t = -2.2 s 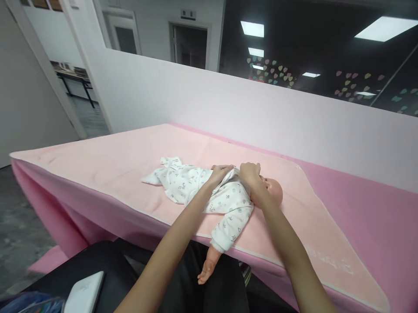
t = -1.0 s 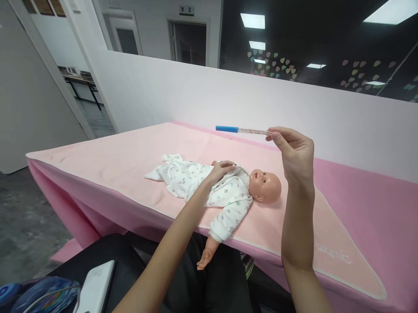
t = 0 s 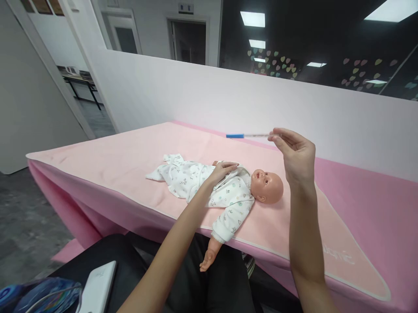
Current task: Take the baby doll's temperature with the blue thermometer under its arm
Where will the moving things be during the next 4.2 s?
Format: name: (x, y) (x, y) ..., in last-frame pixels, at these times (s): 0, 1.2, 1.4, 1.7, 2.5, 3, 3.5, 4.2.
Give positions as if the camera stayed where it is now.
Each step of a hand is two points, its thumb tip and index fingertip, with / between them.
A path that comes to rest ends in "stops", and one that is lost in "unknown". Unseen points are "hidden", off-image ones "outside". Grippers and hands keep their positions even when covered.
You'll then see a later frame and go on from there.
glass thermometer with blue end: (250, 136) (280, 221) stops
left hand: (238, 166)/(239, 165) (237, 165)/(235, 167) (239, 168)/(237, 170) (241, 174)/(241, 173) (240, 175)/(241, 174) (241, 179)/(242, 176) (240, 176)/(239, 177) (237, 177)/(238, 175)
right hand: (274, 137)/(273, 130) (238, 180)/(233, 172) (242, 182)/(234, 176) (244, 180)/(237, 174) (242, 178)/(237, 173) (242, 178)/(239, 174) (242, 178)/(239, 175) (240, 179)/(235, 172)

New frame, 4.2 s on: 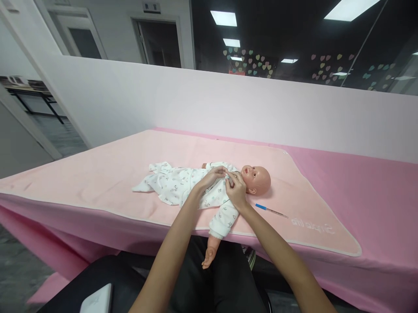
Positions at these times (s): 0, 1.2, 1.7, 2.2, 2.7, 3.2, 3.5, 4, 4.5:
left hand: (227, 177)/(228, 175) (190, 186)/(197, 180) (218, 183)/(220, 179) (218, 184)/(215, 173) (217, 185)/(217, 176) (215, 185)/(217, 176) (214, 185)/(216, 176) (213, 185)/(215, 182) (217, 184)/(219, 183)
right hand: (229, 178)/(225, 172) (220, 181)/(216, 178) (221, 179)/(218, 180) (220, 180)/(218, 180) (222, 181)/(219, 176) (221, 181)/(220, 180) stops

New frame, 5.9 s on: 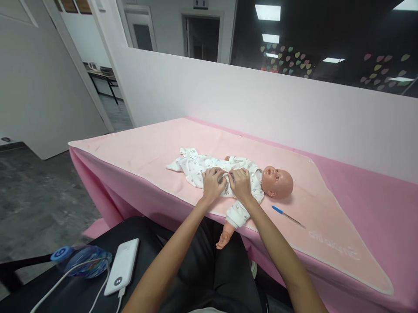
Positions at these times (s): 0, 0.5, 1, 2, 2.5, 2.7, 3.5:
left hand: (224, 177)/(227, 174) (222, 177)/(225, 176) (221, 177)/(224, 177) (221, 175)/(220, 178) (212, 169)/(209, 167) (211, 166)/(208, 166) (225, 170)/(225, 172)
right hand: (229, 174)/(228, 176) (229, 173)/(228, 176) (229, 173)/(228, 176) (230, 173)/(228, 175) (234, 171)/(233, 173) (235, 172)/(234, 173) (238, 169)/(238, 171)

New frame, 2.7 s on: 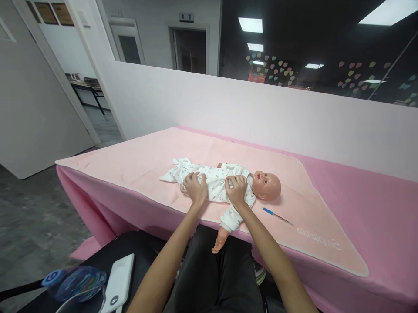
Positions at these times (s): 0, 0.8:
left hand: (204, 176)/(201, 176) (217, 179)/(218, 180)

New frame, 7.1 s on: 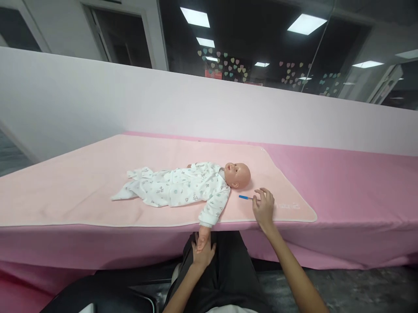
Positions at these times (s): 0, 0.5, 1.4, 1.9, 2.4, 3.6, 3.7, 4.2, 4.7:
glass thermometer with blue end: (252, 199) (252, 199) (270, 144) (249, 163) (260, 163) (244, 196) (244, 197) (246, 201) (246, 201)
right hand: (255, 197)/(254, 192) (262, 198)/(259, 197) (250, 142)/(247, 155) (233, 161)/(241, 172) (246, 163)/(250, 168) (241, 195)/(238, 191) (241, 196)/(238, 192) (239, 188)/(230, 187) (216, 179)/(209, 171)

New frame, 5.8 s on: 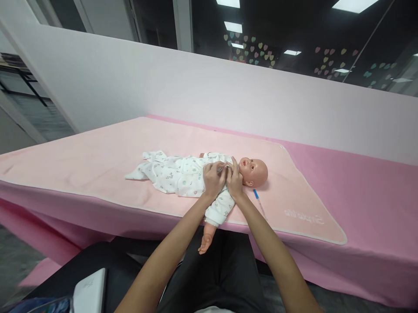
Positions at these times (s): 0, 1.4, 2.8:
left hand: (225, 167)/(224, 165) (214, 171)/(215, 172) (214, 173)/(214, 167)
right hand: (229, 168)/(229, 157) (233, 171)/(225, 166) (225, 178)/(223, 179)

